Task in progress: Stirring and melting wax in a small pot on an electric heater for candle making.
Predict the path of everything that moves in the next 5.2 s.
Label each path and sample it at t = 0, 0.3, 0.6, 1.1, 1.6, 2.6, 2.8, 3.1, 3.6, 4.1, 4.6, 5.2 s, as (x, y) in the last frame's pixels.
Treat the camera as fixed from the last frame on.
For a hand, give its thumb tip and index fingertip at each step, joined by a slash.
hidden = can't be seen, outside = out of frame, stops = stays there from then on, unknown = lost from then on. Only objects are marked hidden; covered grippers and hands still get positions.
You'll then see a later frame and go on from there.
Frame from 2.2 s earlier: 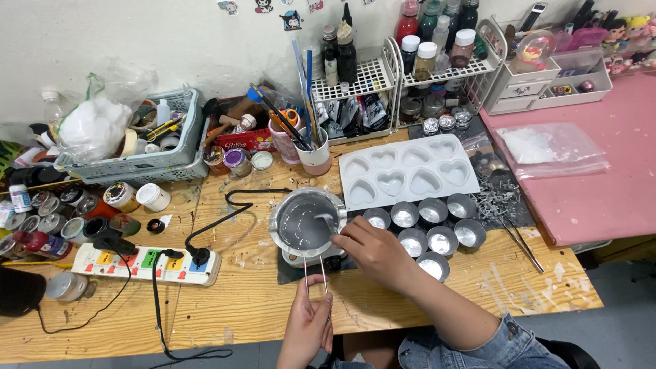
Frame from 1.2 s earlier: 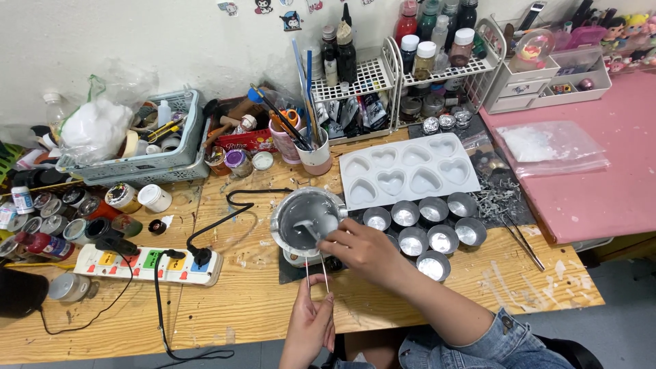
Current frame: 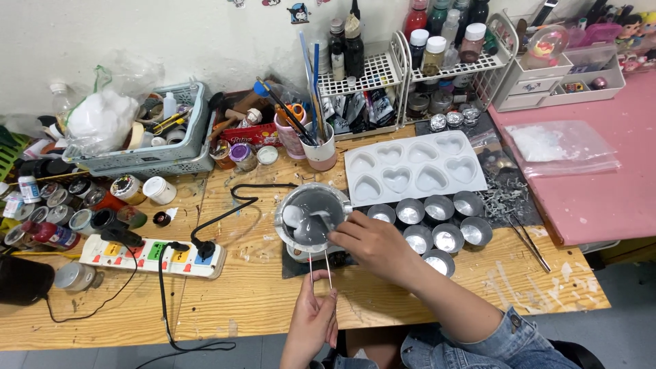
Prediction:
metal spoon: (326, 222) (319, 243) (323, 228) (328, 225) (336, 210) (339, 212) (340, 199) (331, 206) (340, 214) (339, 209) (333, 207) (338, 218)
right hand: (349, 247)/(332, 235) (344, 268)/(329, 258) (345, 251)/(331, 241) (347, 243)/(340, 234) (349, 219)/(346, 214) (360, 197)/(352, 202) (363, 192)/(356, 193) (346, 212)/(344, 209) (349, 208)/(347, 208) (362, 191)/(354, 197) (352, 218)/(344, 212) (351, 201)/(345, 207)

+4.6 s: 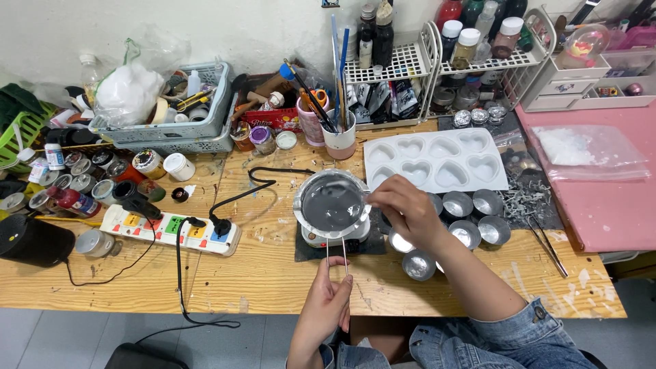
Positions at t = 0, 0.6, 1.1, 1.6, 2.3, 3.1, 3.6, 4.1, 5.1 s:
metal spoon: (358, 193) (359, 206) (360, 187) (365, 194) (365, 203) (365, 203) (361, 193) stops
right hand: (376, 206)/(369, 199) (374, 190)/(366, 196) (379, 191)/(373, 188) (377, 190)/(372, 189) (371, 196)/(366, 199) stops

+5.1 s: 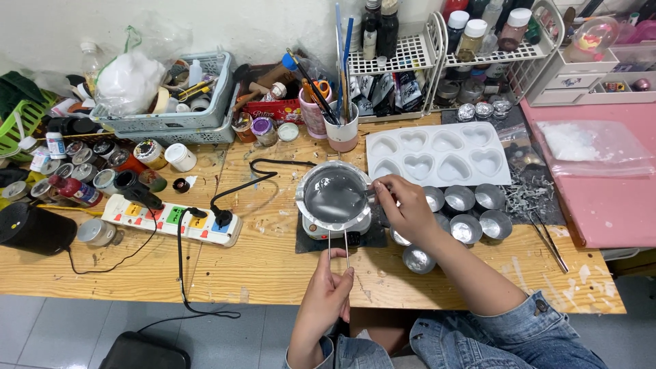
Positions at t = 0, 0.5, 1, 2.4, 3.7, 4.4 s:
left hand: (353, 270)/(348, 258) (351, 270)/(347, 259) (348, 267)/(345, 255) (348, 242)/(348, 258) stops
right hand: (379, 187)/(374, 189) (384, 178)/(377, 177) (378, 180)/(370, 185) (369, 183)/(365, 185) (364, 184)/(361, 182) (367, 181)/(365, 178)

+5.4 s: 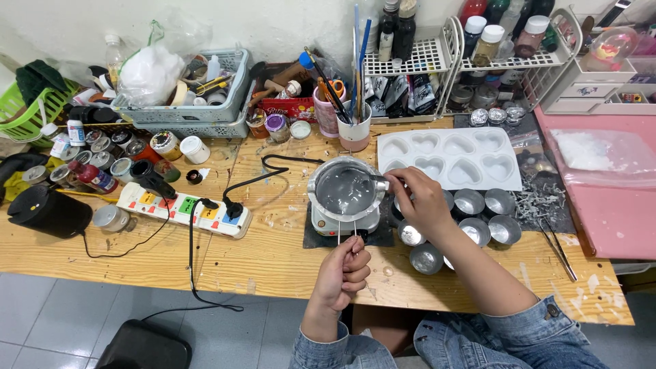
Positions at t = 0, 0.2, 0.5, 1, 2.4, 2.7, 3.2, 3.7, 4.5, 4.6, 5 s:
metal spoon: (379, 179) (378, 179) (380, 185) (371, 174) (382, 177) (379, 182) (377, 173) (378, 185) (389, 184) (386, 192) (384, 189)
right hand: (391, 179)/(387, 175) (397, 178)/(391, 176) (395, 176)/(386, 182) (410, 167)/(398, 170) (399, 183)/(396, 181) (401, 173)/(391, 177) (419, 167)/(405, 171) (401, 183)/(393, 184) (409, 190)/(402, 190) (398, 197)/(395, 193) (401, 175)/(390, 182)

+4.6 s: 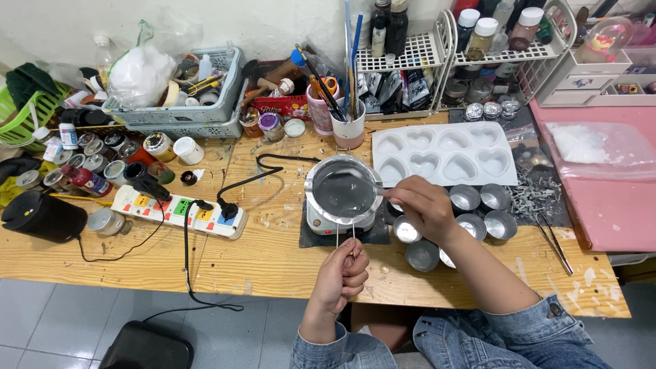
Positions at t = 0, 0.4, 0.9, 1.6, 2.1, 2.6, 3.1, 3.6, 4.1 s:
metal spoon: (379, 191) (378, 187) (368, 172) (376, 188) (373, 183) (371, 189) (365, 190) (376, 188) (377, 188)
right hand: (391, 196)/(388, 192) (395, 173)/(384, 181) (408, 166)/(396, 169) (391, 183)/(384, 183) (396, 190)/(390, 187) (393, 183)/(387, 184) (397, 171)/(386, 178) (391, 193)/(389, 191) (391, 174)/(382, 182)

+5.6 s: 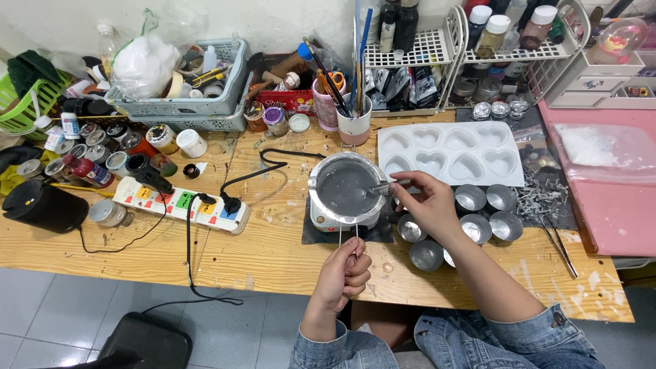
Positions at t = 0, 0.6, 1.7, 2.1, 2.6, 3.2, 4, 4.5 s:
metal spoon: (383, 186) (372, 182) (375, 190) (378, 184) (376, 190) (377, 181) (379, 171) (380, 181)
right hand: (394, 188)/(391, 178) (412, 185)/(402, 183) (405, 185)/(397, 186) (409, 171)/(398, 174) (401, 182)/(395, 181) (406, 190)/(403, 189) (421, 164)/(410, 165) (395, 178)/(390, 177)

